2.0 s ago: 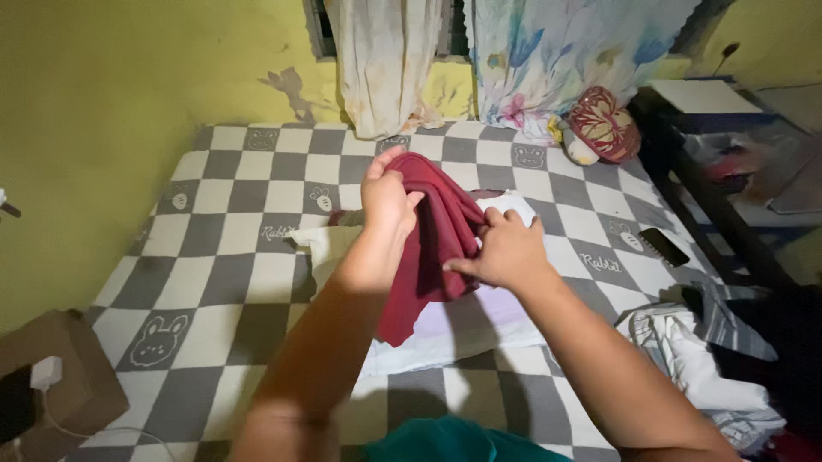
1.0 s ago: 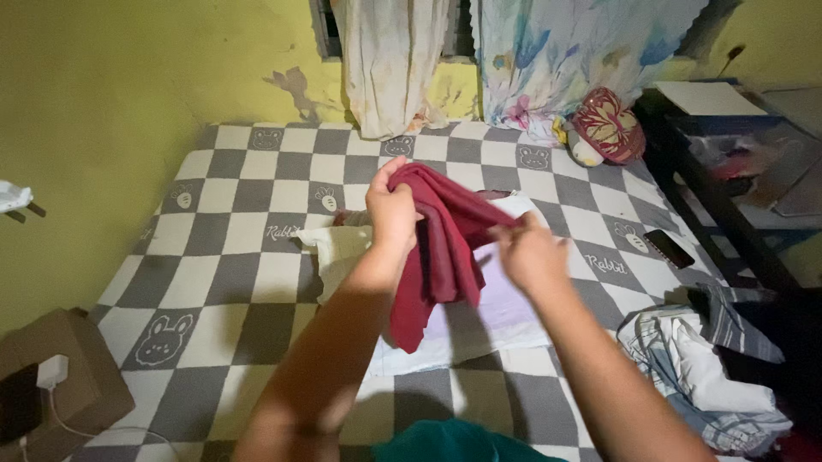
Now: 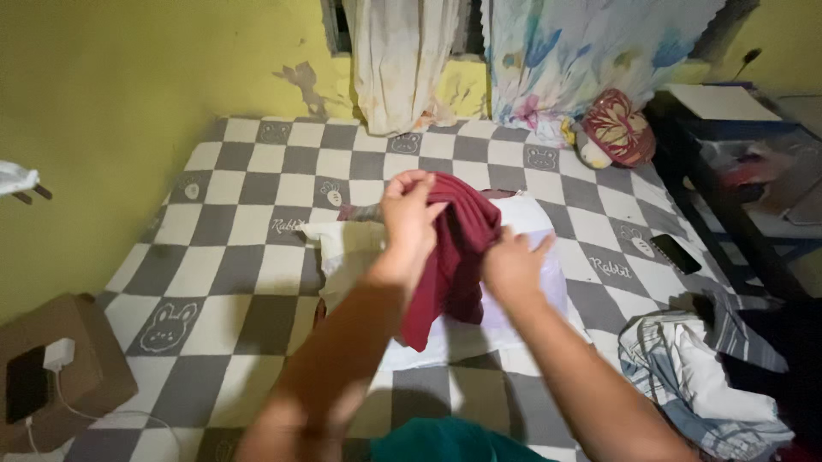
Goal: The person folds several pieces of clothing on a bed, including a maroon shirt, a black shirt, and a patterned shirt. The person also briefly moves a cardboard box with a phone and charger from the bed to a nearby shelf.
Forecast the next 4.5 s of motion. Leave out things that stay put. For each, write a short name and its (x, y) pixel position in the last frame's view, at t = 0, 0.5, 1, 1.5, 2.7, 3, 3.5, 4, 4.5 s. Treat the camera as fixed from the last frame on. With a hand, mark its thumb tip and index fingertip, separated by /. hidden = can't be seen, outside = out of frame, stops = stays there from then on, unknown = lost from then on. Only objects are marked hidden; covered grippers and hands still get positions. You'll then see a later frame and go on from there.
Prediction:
maroon garment: (452, 254) (492, 256) (488, 314) (477, 312) (495, 285) (494, 277) (470, 274) (476, 305) (447, 279)
left hand: (428, 177)/(421, 174) (392, 185)/(394, 183) (479, 286)/(488, 201) (497, 256)/(490, 250) (461, 317)/(456, 271) (425, 282)/(415, 281) (406, 229)/(398, 218) (491, 244)/(492, 219) (457, 207)/(457, 186)
right hand: (494, 266)/(499, 261) (562, 219)/(564, 210) (495, 255)/(497, 250) (507, 277)/(503, 252) (539, 245)/(535, 228) (568, 235)/(568, 218) (558, 239)/(573, 220) (505, 254)/(512, 220) (490, 328)/(484, 313)

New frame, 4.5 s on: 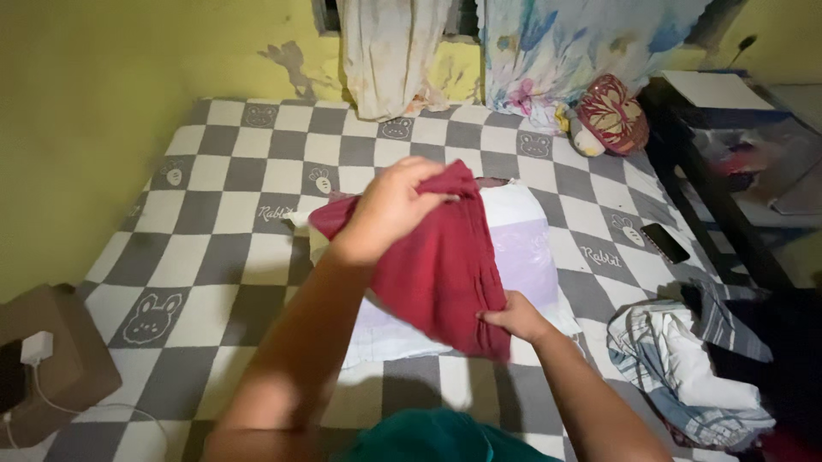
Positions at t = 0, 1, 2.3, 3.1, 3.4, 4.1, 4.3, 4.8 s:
maroon garment: (437, 269) (459, 171) (444, 229) stops
cardboard box: (46, 357) (46, 357) (46, 357) (46, 357) (46, 357) (46, 357) (46, 357) (85, 348)
smartphone in a yellow case: (9, 375) (9, 375) (9, 375) (9, 375) (9, 375) (9, 375) (9, 375) (62, 369)
white charger with cable: (37, 346) (37, 346) (37, 346) (37, 346) (37, 346) (37, 346) (37, 346) (84, 339)
left hand: (448, 197)/(448, 174) (362, 202)/(363, 181) (342, 341)/(326, 307) (217, 453)/(208, 449) outside (16, 454)/(28, 445) outside/(7, 422) (72, 388)/(60, 401)
right hand: (479, 316)/(473, 302) (550, 216)/(540, 190) (502, 306)/(508, 272) (409, 290)/(412, 265) (379, 307)/(379, 276) (236, 332)/(250, 299) (188, 349)/(206, 313) (158, 361)/(171, 328)

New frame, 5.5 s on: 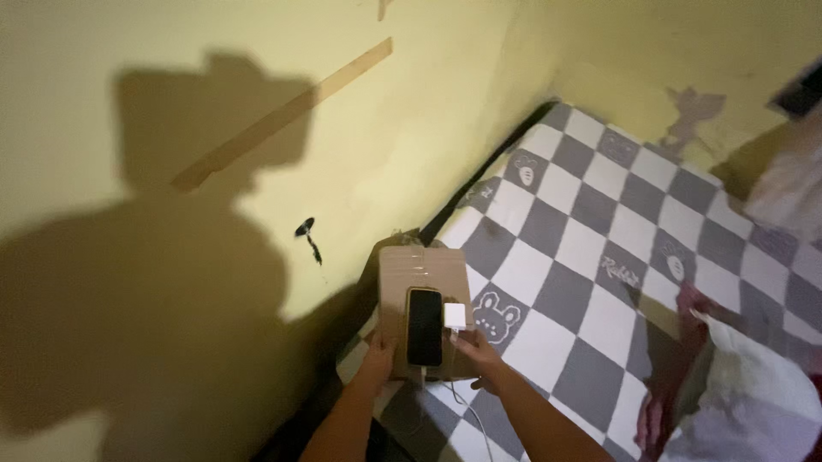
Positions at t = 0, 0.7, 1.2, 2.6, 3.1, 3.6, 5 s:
cardboard box: (426, 308) outside outside outside outside outside outside
smartphone in a yellow case: (424, 326) outside outside outside outside outside outside
white charger with cable: (453, 316) outside outside outside outside outside outside
left hand: (395, 335)/(377, 325) outside/(546, 399) outside outside outside outside outside
right hand: (453, 337)/(471, 331) outside outside outside outside outside outside

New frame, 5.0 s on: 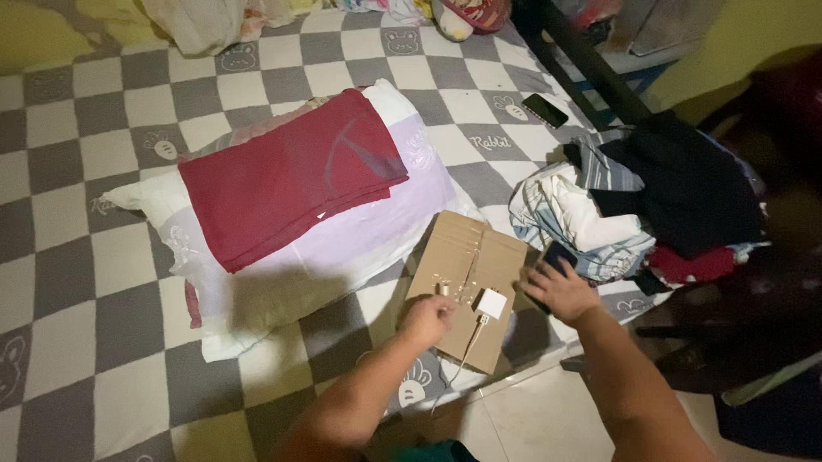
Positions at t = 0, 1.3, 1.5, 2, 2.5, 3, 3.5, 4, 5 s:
cardboard box: (465, 289) (465, 289) (455, 292) (445, 303) (348, 326) (222, 310) (157, 298) (108, 400) outside
smartphone in a yellow case: (552, 272) (514, 304) (518, 310) (518, 310) (518, 310) (518, 310) hidden hidden hidden
white charger with cable: (491, 304) (478, 303) (457, 296) (426, 300) (335, 339) (235, 332) (174, 359) outside outside
left hand: (447, 324)/(452, 310) (463, 317)/(459, 282) (432, 302)/(443, 290) (403, 307)/(409, 297) (311, 343)/(316, 320) (210, 346)/(214, 320) (148, 375)/(145, 345) outside outside
right hand: (547, 301)/(518, 281) (507, 301)/(509, 303) (499, 319)/(481, 328) (475, 333)/(462, 337) (431, 341)/(422, 328) (352, 326)/(350, 301) (290, 298)/(286, 260) (247, 334)/(231, 334) outside

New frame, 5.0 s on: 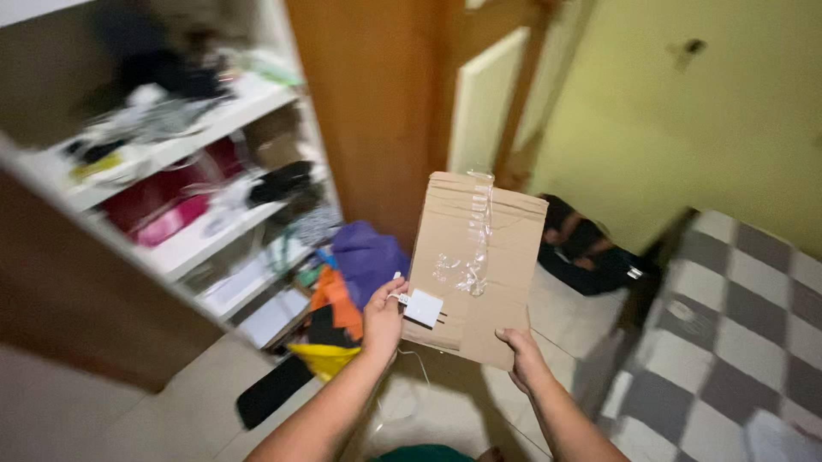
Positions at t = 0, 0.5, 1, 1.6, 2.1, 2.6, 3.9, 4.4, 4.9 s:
cardboard box: (475, 269) (353, 286) (362, 242) (292, 205) (237, 154) (223, 118) (179, 164) stops
white charger with cable: (423, 308) (355, 317) (350, 296) (297, 280) (259, 226) (252, 180) (246, 226) (273, 204) (179, 130)
left hand: (395, 293)/(403, 281) (323, 313)/(330, 297) (323, 294)/(327, 283) (275, 297)/(278, 286) (247, 240)/(256, 232) (242, 187)/(243, 178) (290, 223)/(292, 228) (273, 224)/(283, 239) (184, 140)/(185, 127)
right hand: (502, 334)/(502, 306) (428, 319)/(431, 284) (414, 281)/(412, 271) (350, 241)/(348, 251) (309, 190)/(306, 199) (300, 169)/(305, 152) (330, 225)/(329, 223) (283, 213)/(259, 192) (240, 165)/(212, 132)

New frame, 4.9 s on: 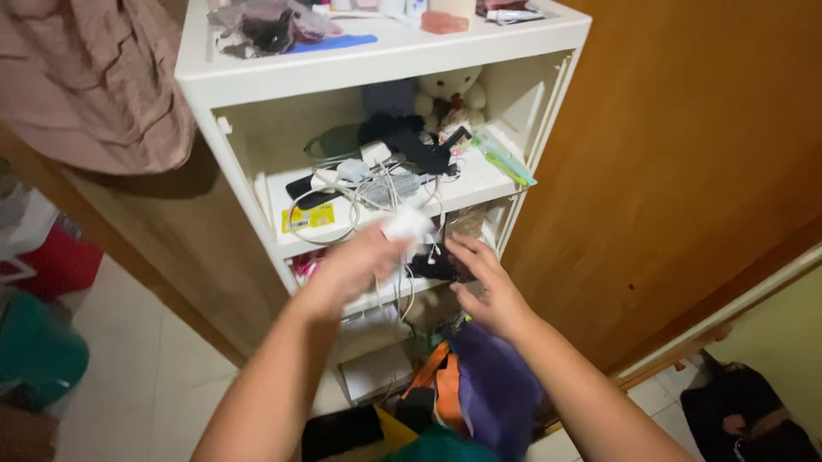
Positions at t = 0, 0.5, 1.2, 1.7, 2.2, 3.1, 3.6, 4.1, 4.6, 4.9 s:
white charger with cable: (406, 227) (333, 120) hidden hidden hidden hidden hidden hidden hidden hidden
left hand: (409, 241)/(411, 224) (335, 125)/(336, 135) (365, 183)/(334, 183) (506, 266)/(479, 211) (586, 322)/(570, 243) outside outside outside outside unknown
right hand: (458, 288)/(449, 248) (494, 310)/(483, 297) (495, 349)/(490, 332) (551, 352)/(618, 305) (697, 399)/(801, 380) outside unknown

